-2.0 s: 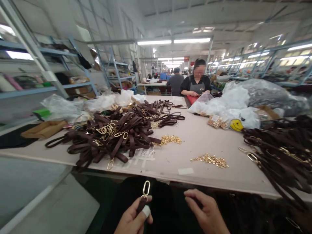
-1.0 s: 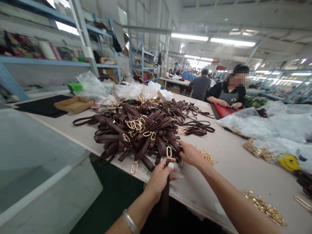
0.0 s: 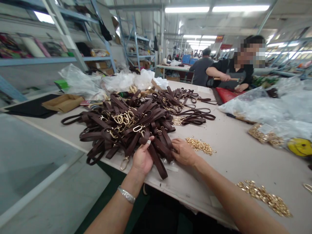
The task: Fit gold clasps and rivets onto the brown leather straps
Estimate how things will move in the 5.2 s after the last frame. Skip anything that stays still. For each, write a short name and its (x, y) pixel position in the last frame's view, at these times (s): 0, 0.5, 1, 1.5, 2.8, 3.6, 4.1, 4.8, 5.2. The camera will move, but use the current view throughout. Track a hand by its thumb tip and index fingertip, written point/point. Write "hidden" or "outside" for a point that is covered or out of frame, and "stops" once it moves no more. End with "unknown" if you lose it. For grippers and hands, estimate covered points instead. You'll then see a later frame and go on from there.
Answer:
brown leather strap with gold clasp: (155, 156) (149, 169) (145, 201) (147, 230) (145, 201) (146, 200) (145, 201) (154, 208) (154, 205)
left hand: (151, 139)/(153, 136) (149, 148)/(152, 146) (154, 179)/(161, 177) (165, 206)/(171, 194) (151, 194)/(157, 200) (151, 192)/(158, 195) (151, 195)/(158, 195) (158, 202)/(166, 199) (160, 201)/(166, 199)
right hand: (173, 150)/(169, 150) (184, 160)/(183, 163) (179, 144)/(176, 140) (187, 158)/(183, 157) (181, 160)/(181, 163) (181, 163)/(180, 162) (181, 158)/(182, 160) (194, 174)/(191, 171) (192, 171)/(189, 168)

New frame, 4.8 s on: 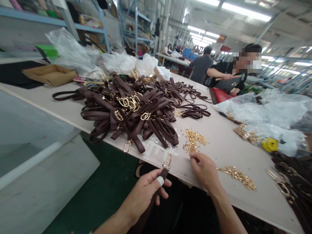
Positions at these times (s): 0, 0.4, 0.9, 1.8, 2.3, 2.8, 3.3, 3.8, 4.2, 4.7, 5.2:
brown leather strap with gold clasp: (160, 181) (161, 179) (161, 177) (167, 179) (168, 176) (171, 173) (175, 177) (179, 181) (189, 185) (195, 177) (201, 173)
left hand: (165, 176)/(170, 175) (166, 175)/(170, 175) (166, 172)/(171, 174) (172, 175)/(176, 177) (174, 172)/(178, 172) (174, 175)/(179, 167) (177, 178)/(185, 172) (179, 184)/(188, 175) (185, 190)/(193, 176) (196, 179)/(199, 169) (207, 179)/(204, 169)
right hand: (193, 157)/(190, 156) (191, 155)/(188, 153) (187, 153)/(184, 149) (198, 161)/(195, 158) (194, 160)/(192, 162) (189, 166)/(188, 167) (179, 178)/(178, 177) (182, 181)/(181, 181) (190, 184)/(194, 185) (221, 169)/(222, 168) (226, 171)/(222, 169)

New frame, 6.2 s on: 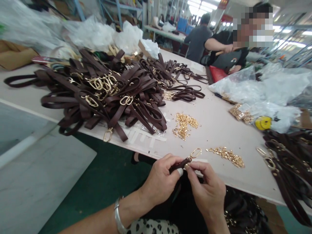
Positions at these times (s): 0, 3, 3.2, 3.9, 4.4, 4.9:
brown leather strap with gold clasp: hidden (148, 128) (148, 129) (153, 153) (167, 166) (169, 172)
left hand: (180, 170)/(190, 166) (142, 130)/(150, 123) (144, 129)/(146, 131) (158, 161)/(163, 148) (168, 170)/(177, 160) (170, 177)/(182, 170)
right hand: (190, 168)/(190, 166) (257, 153)/(255, 152) (204, 149)/(202, 147) (188, 150)/(188, 152) (179, 178)/(180, 173) (175, 174)/(175, 173)

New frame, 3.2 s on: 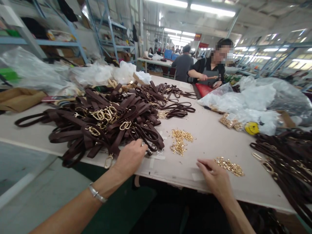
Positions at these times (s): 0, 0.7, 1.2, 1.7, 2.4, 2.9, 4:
brown leather strap with gold clasp: (147, 150) (153, 174) (168, 186) (171, 191) (173, 191) (178, 194) (171, 186)
left hand: (143, 150)/(145, 152) (158, 181)/(162, 167) (168, 189)/(176, 177) (172, 196)/(181, 187) (174, 196)/(184, 187) (172, 200)/(185, 188) (173, 192)/(177, 184)
right hand: (201, 162)/(200, 160) (185, 166)/(187, 167) (181, 196)/(181, 191) (176, 193)/(176, 192) (179, 196)/(177, 190) (180, 195)/(187, 204) (187, 181)/(190, 179)

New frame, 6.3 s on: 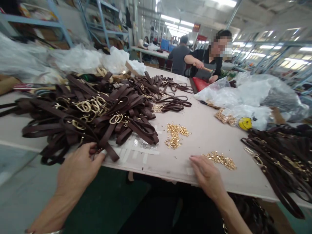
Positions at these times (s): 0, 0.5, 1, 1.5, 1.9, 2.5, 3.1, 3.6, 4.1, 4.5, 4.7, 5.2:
brown leather strap with gold clasp: (104, 138) (85, 142) (74, 150) (150, 164) (156, 166) (168, 163) (168, 164) (175, 163) (175, 164) (177, 167) (182, 169) (178, 165)
left hand: (102, 151)/(97, 146) (86, 162)/(89, 154) (70, 175)/(78, 170) (149, 184)/(154, 169) (152, 188)/(161, 173) (159, 188)/(165, 174) (164, 186)/(166, 170) (161, 179)/(165, 170) (159, 182)/(165, 175) (158, 184)/(165, 178) (160, 186)/(167, 180) (162, 188)/(169, 179)
right hand: (195, 163)/(192, 158) (172, 151)/(173, 150) (171, 153)/(171, 152) (166, 174)/(167, 172) (156, 185)/(156, 183) (162, 181)/(167, 181) (203, 156)/(200, 154) (193, 161)/(192, 159) (167, 183)/(166, 181) (166, 184)/(169, 181) (167, 184)/(173, 181) (169, 186)/(166, 185)

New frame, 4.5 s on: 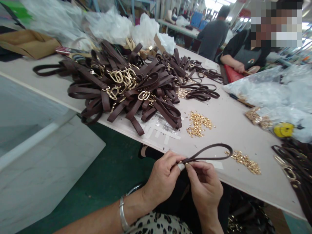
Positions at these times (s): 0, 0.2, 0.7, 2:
brown leather strap with gold clasp: (205, 154) (211, 157) (207, 153) (211, 163)
left hand: (182, 164)/(190, 161) (185, 168)/(193, 164) (187, 169)/(195, 163) (185, 175)/(193, 168)

